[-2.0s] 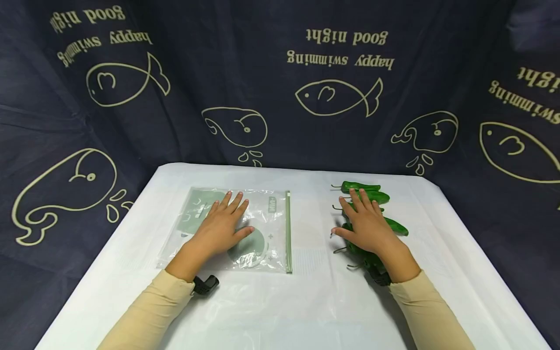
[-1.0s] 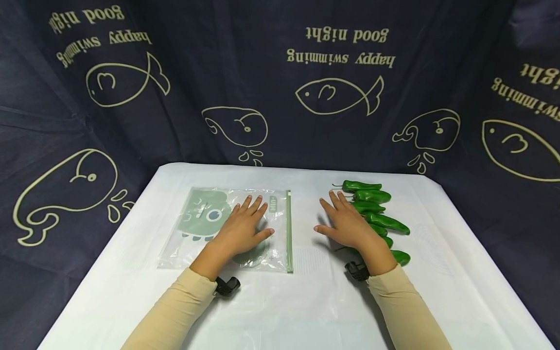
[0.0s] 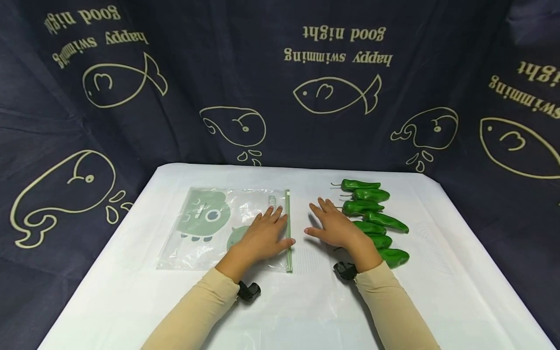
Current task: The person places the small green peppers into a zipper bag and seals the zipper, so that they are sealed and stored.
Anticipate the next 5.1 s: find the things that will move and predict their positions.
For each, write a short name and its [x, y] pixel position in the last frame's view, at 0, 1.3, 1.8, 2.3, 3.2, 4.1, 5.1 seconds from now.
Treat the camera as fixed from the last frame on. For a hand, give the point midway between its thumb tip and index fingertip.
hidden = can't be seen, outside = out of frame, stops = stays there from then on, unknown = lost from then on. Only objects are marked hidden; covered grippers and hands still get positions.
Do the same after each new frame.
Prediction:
right hand: [308, 218] [303, 220] [292, 221] [287, 219] unknown

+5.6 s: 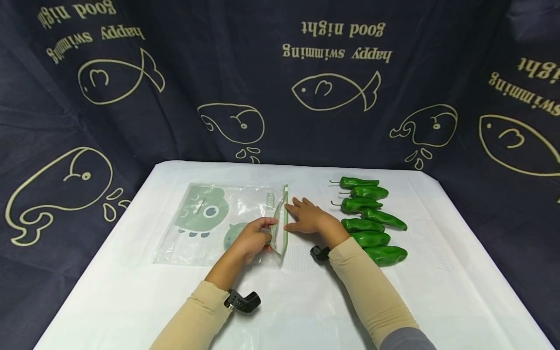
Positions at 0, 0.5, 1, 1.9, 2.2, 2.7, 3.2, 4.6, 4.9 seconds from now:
left hand: [275, 230] [273, 230] [272, 232] [269, 230] [267, 226] [260, 219] [267, 223] stops

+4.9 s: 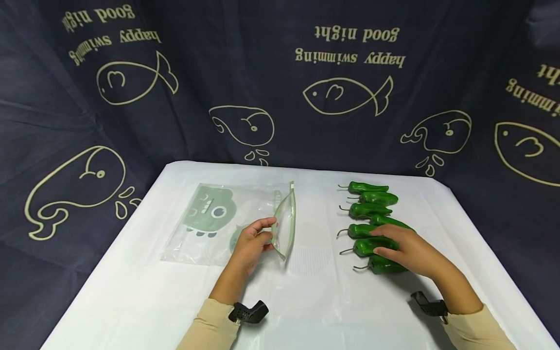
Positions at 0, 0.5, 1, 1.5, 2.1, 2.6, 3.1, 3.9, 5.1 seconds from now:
small green pepper: [388, 264] [388, 264] [392, 263] [391, 262] [384, 257] [365, 247] [347, 239] [318, 233] [286, 243]
right hand: [373, 244] [392, 256] [397, 262] [397, 263] [388, 258] [370, 249] [352, 240] [321, 235] [288, 246]

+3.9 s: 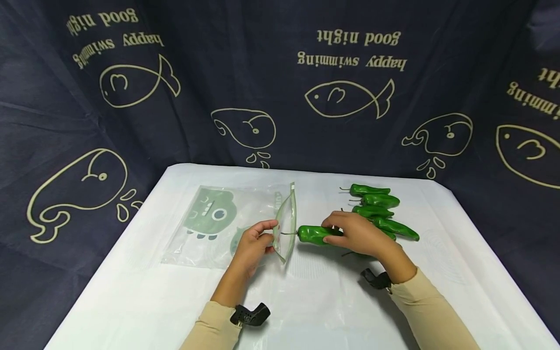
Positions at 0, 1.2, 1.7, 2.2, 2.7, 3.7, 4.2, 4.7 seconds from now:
small green pepper: [321, 235] [288, 246] [286, 247] [288, 247] [288, 246] [273, 250] [268, 250] [266, 252]
right hand: [323, 237] [290, 248] [286, 250] [291, 249] [299, 247] [284, 248] stops

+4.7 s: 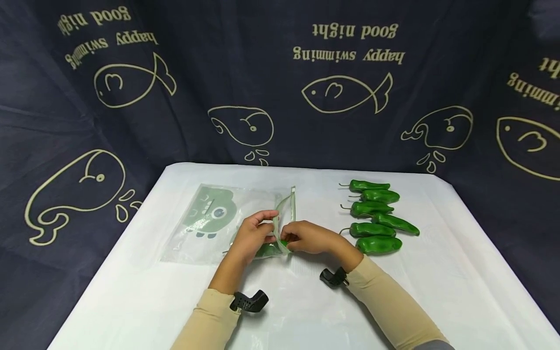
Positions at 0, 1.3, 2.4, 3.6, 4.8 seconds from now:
right hand: [286, 247] [348, 231] [392, 241] [389, 248] [383, 250]

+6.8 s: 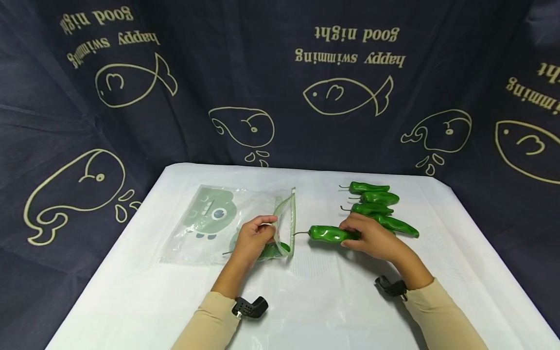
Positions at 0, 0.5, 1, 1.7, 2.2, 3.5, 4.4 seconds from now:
small green pepper: [333, 234] [324, 233] [313, 233] [300, 234] [289, 235] [280, 233] [272, 232]
right hand: [342, 241] [332, 239] [320, 239] [306, 239] [301, 241] [290, 235] [285, 233]

